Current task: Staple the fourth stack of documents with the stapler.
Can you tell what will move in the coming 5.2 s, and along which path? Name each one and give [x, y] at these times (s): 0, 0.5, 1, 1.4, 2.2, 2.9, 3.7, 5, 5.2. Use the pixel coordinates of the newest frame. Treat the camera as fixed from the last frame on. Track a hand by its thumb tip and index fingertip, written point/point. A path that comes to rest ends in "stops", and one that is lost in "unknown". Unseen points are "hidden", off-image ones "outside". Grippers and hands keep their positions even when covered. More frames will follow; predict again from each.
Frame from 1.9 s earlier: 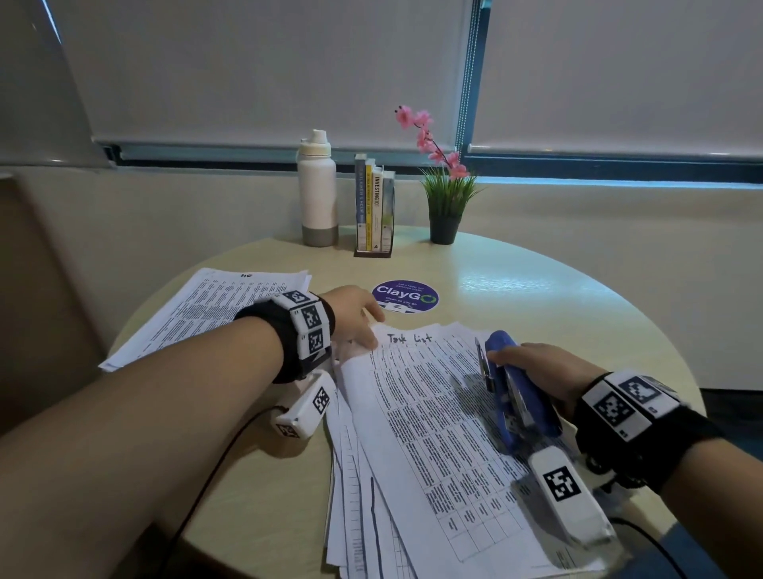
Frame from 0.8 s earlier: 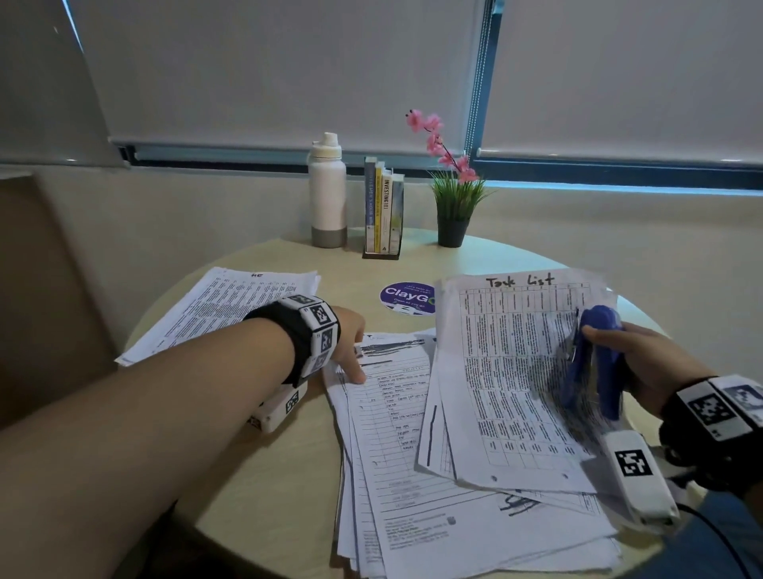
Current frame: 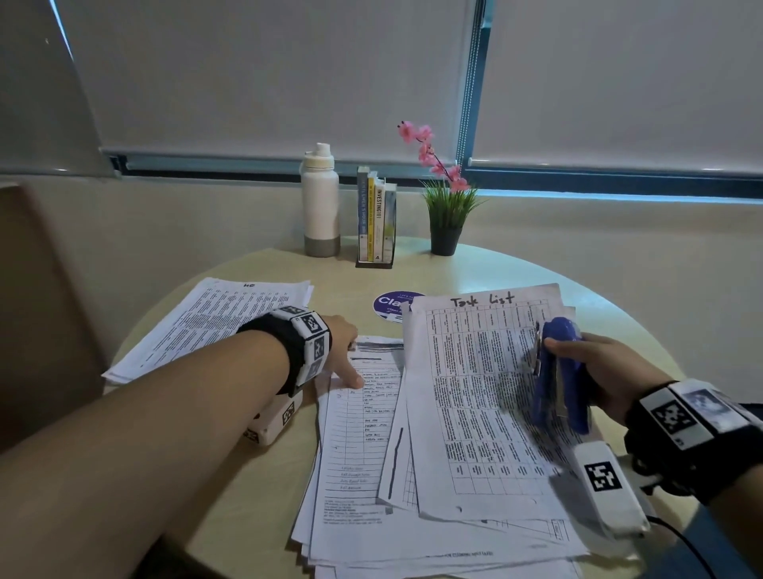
blue stapler: [560, 374] [562, 374] [564, 375] [536, 366] [554, 293] [567, 261] [553, 298] [569, 281] [567, 273]
paper packet headed "Task List": [486, 404] [492, 400] [493, 398] [460, 398] [466, 281] [479, 244] [476, 285] [471, 288] [472, 278]
left hand: [366, 385]/[346, 350] [367, 326]/[362, 322] [369, 303]/[368, 311] [392, 288]/[401, 289] [387, 231]/[380, 210] [390, 202]/[399, 179] [412, 167]/[414, 154] [397, 200]/[400, 179] [404, 197]/[407, 179]
right hand: [543, 346]/[542, 353] [547, 346]/[548, 354] [551, 344]/[548, 349] [528, 340]/[507, 336] [559, 263]/[534, 243] [550, 239]/[563, 223] [537, 257]/[531, 248] [580, 254]/[545, 229] [577, 247]/[543, 223]

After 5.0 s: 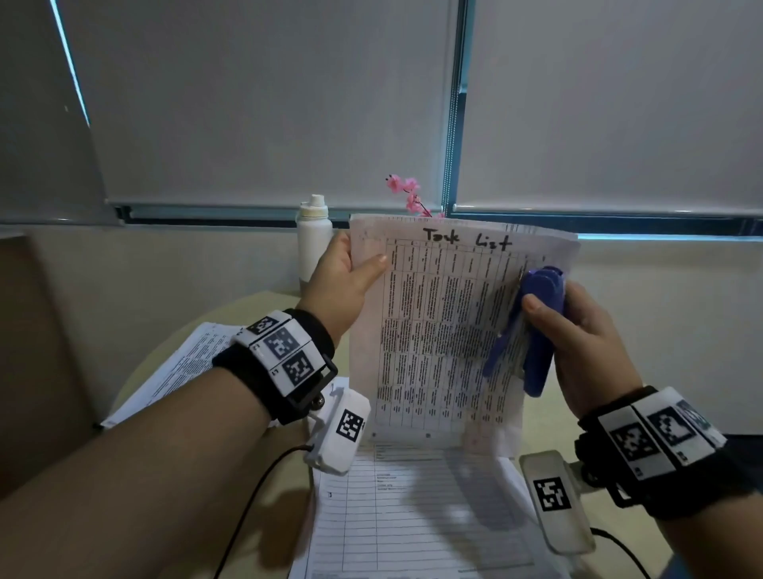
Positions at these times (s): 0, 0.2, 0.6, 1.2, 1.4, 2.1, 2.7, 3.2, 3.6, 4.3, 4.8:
blue stapler: [533, 328] [531, 322] [536, 316] [526, 345] [533, 348] [473, 424] [464, 410] [461, 414] [500, 354] [466, 337] [463, 340]
paper packet headed "Task List": [451, 334] [451, 326] [459, 314] [457, 341] [451, 364] [406, 500] [406, 497] [408, 499] [406, 498] [409, 509] [409, 509]
left hand: [383, 256]/[386, 238] [389, 254]/[391, 238] [389, 261]/[385, 243] [397, 301]/[398, 289] [396, 305]/[394, 286] [416, 415]/[408, 401] [423, 373]/[424, 376] [425, 379]/[424, 374] [424, 373]/[413, 369] [425, 374]/[420, 373] [430, 376]/[417, 380]
right hand: [535, 308]/[513, 281] [532, 303]/[511, 276] [537, 296]/[517, 272] [522, 318]/[506, 299] [527, 296]/[511, 307] [443, 391]/[439, 392] [435, 380]/[438, 387] [428, 390]/[421, 370] [500, 306]/[509, 326] [467, 296]/[474, 313] [461, 296]/[465, 316]

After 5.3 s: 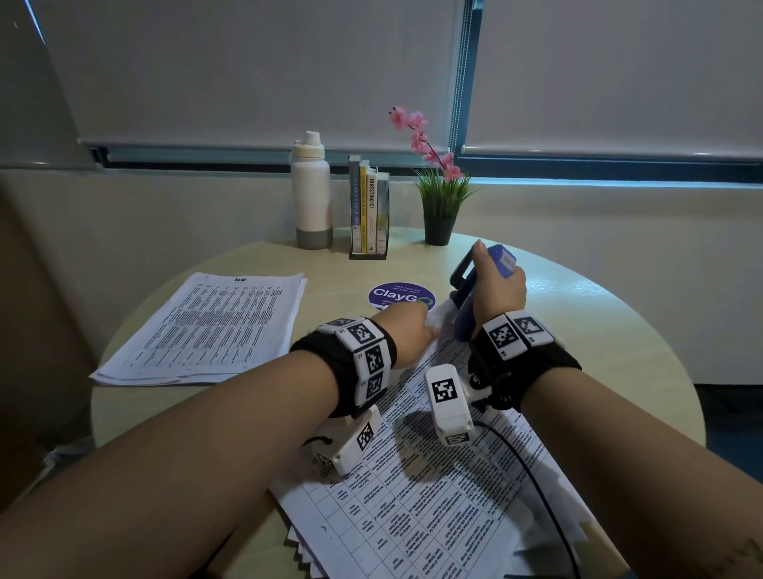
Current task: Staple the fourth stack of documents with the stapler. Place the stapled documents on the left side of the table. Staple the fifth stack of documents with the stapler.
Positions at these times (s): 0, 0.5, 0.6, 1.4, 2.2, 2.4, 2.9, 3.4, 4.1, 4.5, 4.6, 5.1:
blue stapler: [476, 288] [464, 280] [463, 280] [541, 374] [516, 407] [518, 410] [503, 391] [460, 388] [418, 370] [409, 366] [404, 364] [378, 338]
paper packet headed "Task List": [417, 462] [416, 463] [416, 463] [430, 336] [223, 306] [225, 317] [213, 327] stops
left hand: [436, 321]/[420, 322] [436, 325]/[425, 326] [435, 325]/[424, 329] [364, 236]/[369, 244] [166, 315]/[163, 300] [164, 320]/[155, 285] [411, 434]/[378, 388] [412, 447]/[377, 387] [388, 444]/[350, 394] [386, 445]/[375, 373] [384, 450]/[381, 372] [381, 443]/[376, 379]
right hand: [475, 242]/[482, 262] [463, 234]/[471, 254] [463, 231]/[466, 253] [525, 309]/[500, 339] [474, 362]/[471, 404] [475, 358]/[469, 404] [453, 342]/[467, 375] [445, 372]/[442, 345] [397, 354]/[406, 334] [393, 345]/[396, 332] [389, 345]/[396, 336] [371, 322]/[380, 317]

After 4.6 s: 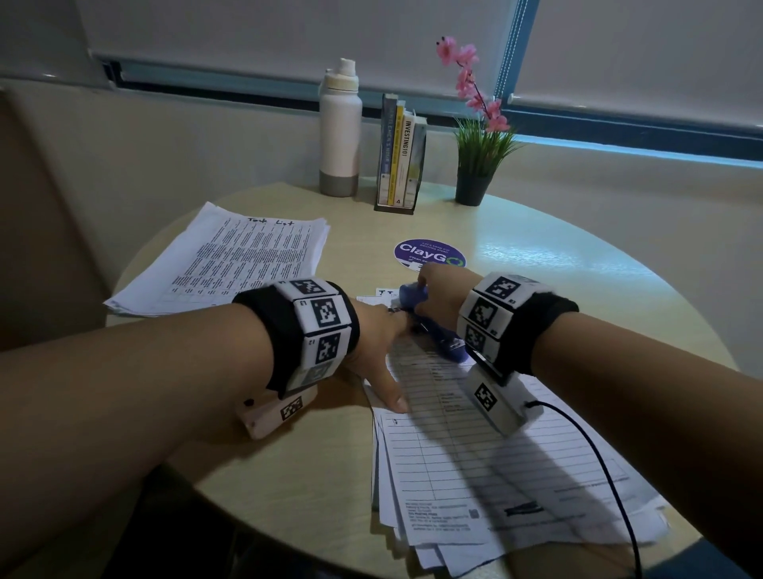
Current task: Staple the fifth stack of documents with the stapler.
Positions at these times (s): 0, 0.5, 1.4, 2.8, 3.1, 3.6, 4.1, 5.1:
blue stapler: [433, 324] [406, 294] [516, 346] [473, 295] [506, 280] [565, 279] hidden hidden
left hand: [409, 409]/[407, 330] [406, 402]/[402, 337] [455, 397]/[433, 348] [455, 393]/[475, 321] [490, 323]/[455, 287] [525, 293]/[531, 286] unknown
right hand: [420, 302]/[426, 294] [400, 276]/[410, 273] [513, 332]/[504, 308] [469, 279]/[476, 289] [517, 274]/[512, 248] [576, 307]/[564, 257] unknown

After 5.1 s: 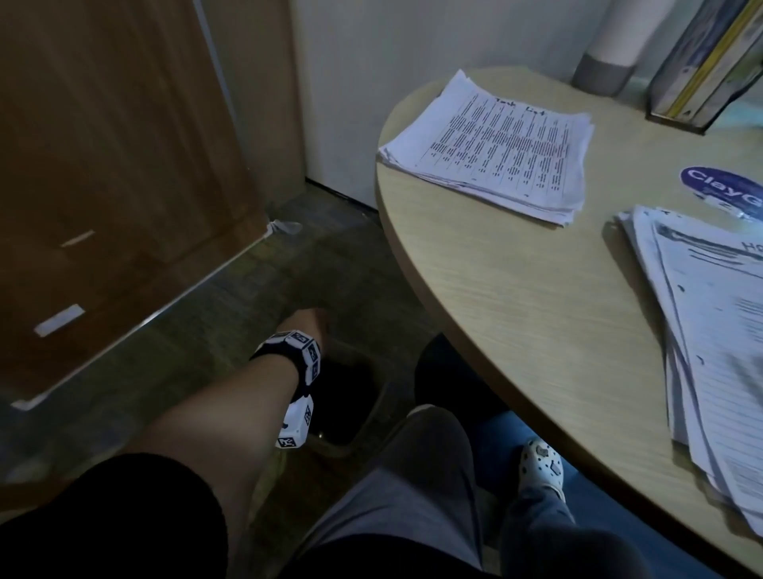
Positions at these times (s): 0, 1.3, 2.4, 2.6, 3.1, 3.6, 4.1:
paper packet headed "HR": [721, 340] [721, 340] outside outside outside outside outside

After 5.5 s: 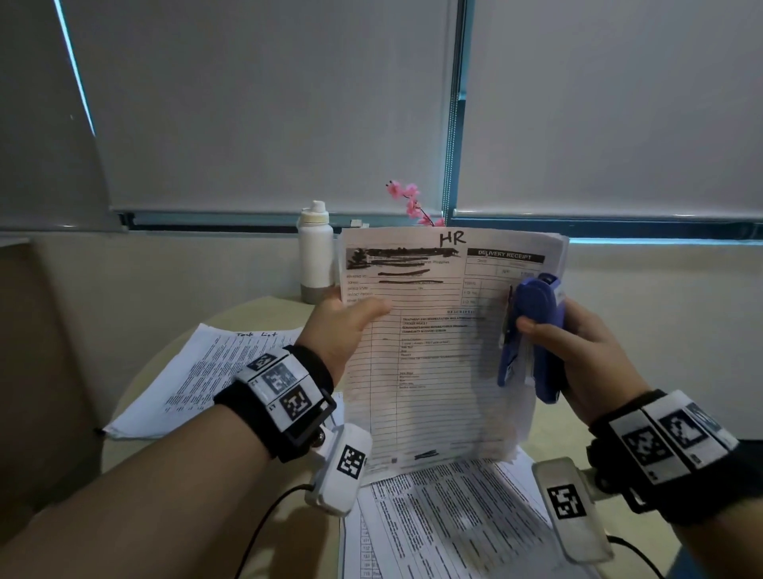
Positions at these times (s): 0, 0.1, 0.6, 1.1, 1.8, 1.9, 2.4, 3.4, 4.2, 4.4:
blue stapler: [535, 337] [533, 339] [539, 331] [540, 331] [541, 338] [544, 335] [538, 394] [498, 378] [455, 383] [452, 382]
paper packet headed "HR": [441, 350] [441, 352] [448, 351] [448, 347] [449, 349] [451, 355] [372, 485] [382, 522] [380, 533] [378, 536]
left hand: [387, 302]/[393, 290] [388, 306]/[395, 294] [368, 244]/[378, 225] [373, 241]/[383, 230] [367, 247]/[367, 227] [376, 263]/[382, 257] [405, 376]/[398, 379] [409, 410]/[399, 413] [411, 409]/[405, 408] [414, 408]/[407, 412]
right hand: [515, 327]/[512, 312] [509, 327]/[509, 314] [516, 314]/[513, 302] [533, 325]/[512, 299] [527, 305]/[510, 300] [532, 311]/[514, 302] [509, 369]/[500, 383] [481, 353]/[486, 370] [449, 347]/[447, 381] [445, 344]/[440, 375]

